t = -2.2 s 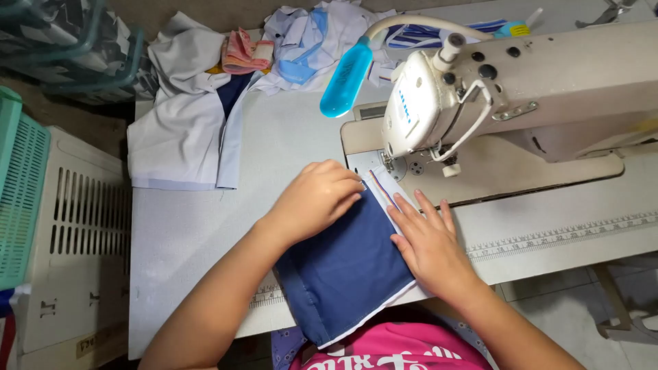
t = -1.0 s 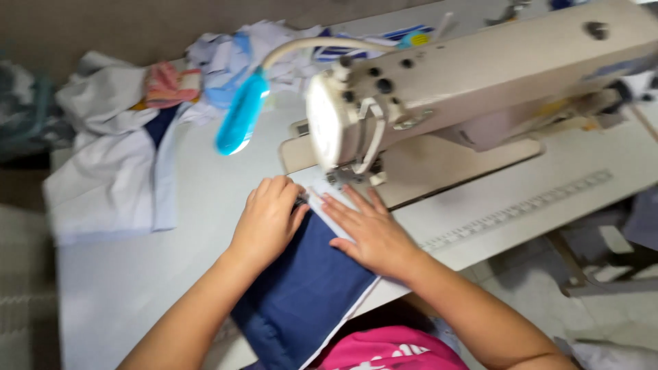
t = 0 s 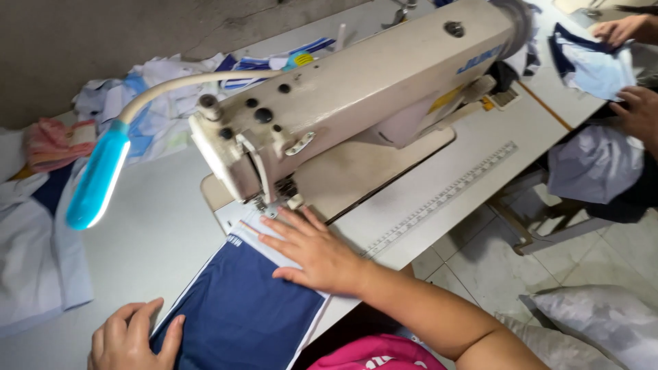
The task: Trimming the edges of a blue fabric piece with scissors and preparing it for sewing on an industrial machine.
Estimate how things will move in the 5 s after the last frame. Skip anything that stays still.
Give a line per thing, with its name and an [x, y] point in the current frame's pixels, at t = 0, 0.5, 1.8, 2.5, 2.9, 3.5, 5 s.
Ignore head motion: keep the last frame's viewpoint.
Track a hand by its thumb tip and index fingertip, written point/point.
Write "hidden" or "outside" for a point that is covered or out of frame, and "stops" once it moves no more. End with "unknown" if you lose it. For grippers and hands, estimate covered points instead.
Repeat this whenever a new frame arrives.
navy blue fabric piece with white striped band: [250, 306] [275, 311] [271, 294] [259, 308] [255, 311] [264, 309] [263, 310]
left hand: [174, 315]/[158, 302] [175, 342]/[150, 339] [139, 347]/outside [216, 340]/[156, 310] [238, 239]/[240, 229] [249, 222]/[245, 218] [209, 227]/[213, 218]
right hand: [273, 275]/[258, 235] [264, 251]/[247, 233] [279, 237]/[249, 226] [289, 296]/[272, 269] [304, 282]/[293, 264] [317, 252]/[306, 237] [489, 153]/[476, 144]

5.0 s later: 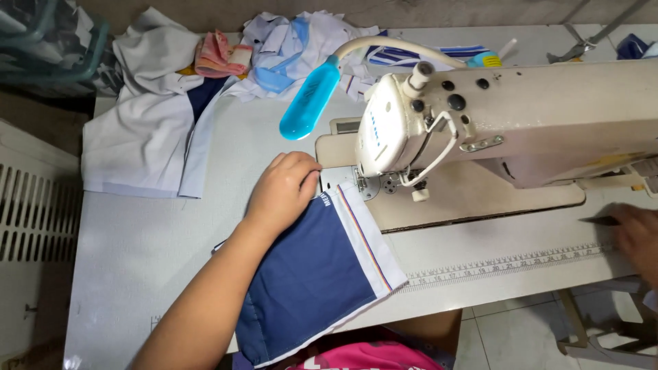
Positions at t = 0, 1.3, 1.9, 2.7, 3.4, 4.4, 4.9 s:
large black tailor's scissors: [607, 219] [460, 258] [418, 242] [430, 246] [433, 295] [425, 309] [428, 288]
left hand: [315, 175]/[320, 169] [329, 175]/[332, 177] [334, 171]/[336, 164] [174, 114]/[164, 111] [354, 190]/[352, 189] [313, 154]/[316, 146] [355, 188]/[351, 186]
right hand: [610, 230]/[600, 214] [494, 313]/[478, 291] [447, 293]/[448, 264] [461, 296]/[462, 272] [451, 333]/[452, 338] [448, 346]/[444, 356] [445, 328]/[446, 332]

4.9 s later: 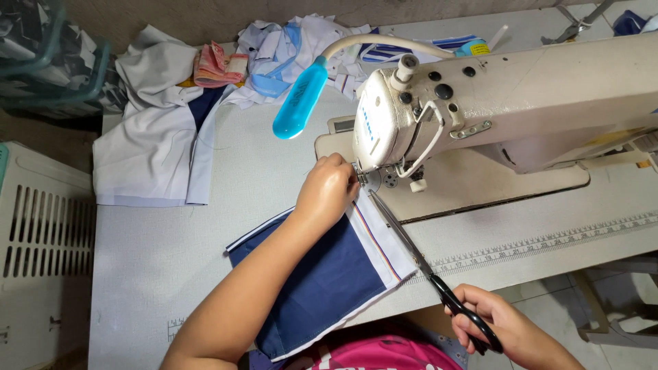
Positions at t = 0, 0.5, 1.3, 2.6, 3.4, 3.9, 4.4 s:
navy blue fabric piece with white striped band: [323, 269] [320, 265] [320, 264] [320, 266] [323, 268] [324, 272] [306, 263]
large black tailor's scissors: [432, 277] [430, 281] [411, 267] [368, 243] [453, 261] [426, 271] [438, 264]
left hand: [354, 184]/[350, 182] [324, 207]/[310, 199] [318, 177]/[316, 181] [317, 180]/[316, 171] [336, 202]/[331, 198] [314, 223]/[303, 209] [298, 215]/[287, 207]
right hand: [450, 316]/[452, 319] [448, 324]/[451, 321] [431, 316]/[442, 313] [405, 265]/[385, 286] [473, 313]/[470, 303] [448, 317]/[449, 314] [454, 310]/[455, 305]

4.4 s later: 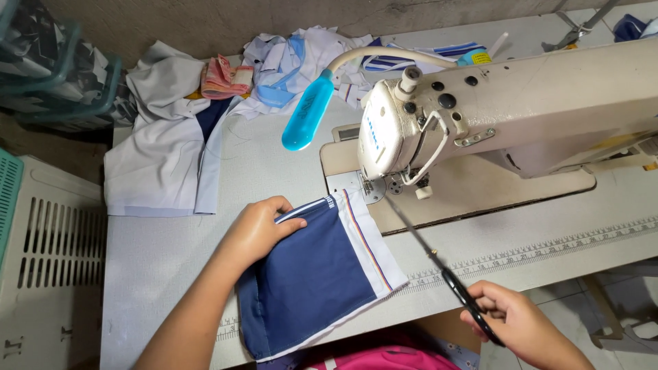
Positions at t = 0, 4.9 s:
navy blue fabric piece with white striped band: [314, 270] [285, 269]
large black tailor's scissors: [445, 270] [443, 193]
left hand: [305, 223]/[293, 215] [275, 219]/[266, 225]

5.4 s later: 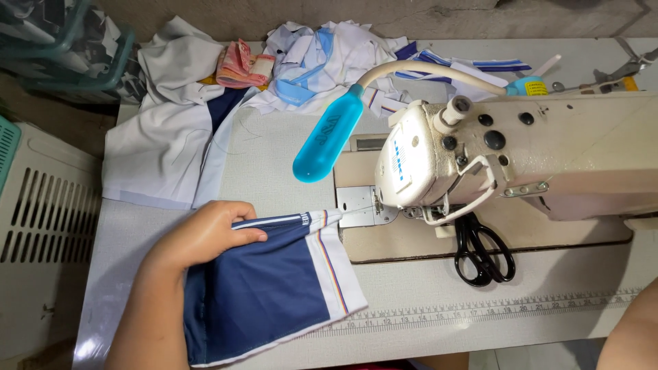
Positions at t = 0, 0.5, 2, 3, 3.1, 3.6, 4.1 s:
navy blue fabric piece with white striped band: [269, 288] [263, 286] [258, 287] [255, 275] stops
large black tailor's scissors: [468, 226] [468, 226] [359, 292] [446, 350] [453, 357] [468, 355] [502, 267]
left hand: [261, 234]/[249, 237] [277, 225]/[275, 198] [315, 225]/[311, 224] [363, 213]/[360, 205] [363, 212]/[358, 210] [310, 199]/[311, 193] [357, 206]/[353, 206]

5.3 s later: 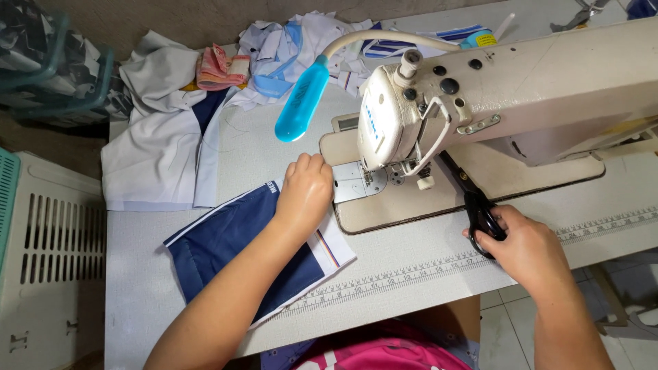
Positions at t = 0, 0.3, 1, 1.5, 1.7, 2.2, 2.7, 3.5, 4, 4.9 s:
navy blue fabric piece with white striped band: [259, 250] [259, 250] [259, 250] [259, 250] [259, 250] [259, 250] [259, 250] [259, 250] [259, 250] [283, 238]
left hand: [320, 183]/[324, 181] [306, 167]/[305, 169] [342, 175]/[339, 176] [312, 177]/[311, 171] [280, 176]/[277, 175] [191, 330]/[189, 338] [332, 248]/[334, 237] [332, 151]/[331, 151] [330, 184]/[343, 179] [270, 198]/[266, 184]
right hand: [476, 233]/[491, 215] [473, 232]/[491, 216] [473, 233]/[489, 214] [491, 220]/[499, 194] [490, 217]/[495, 195] [428, 228]/[421, 217] [385, 213]/[380, 209] [388, 212]/[384, 209] [450, 205]/[459, 179] [466, 213]/[463, 196]

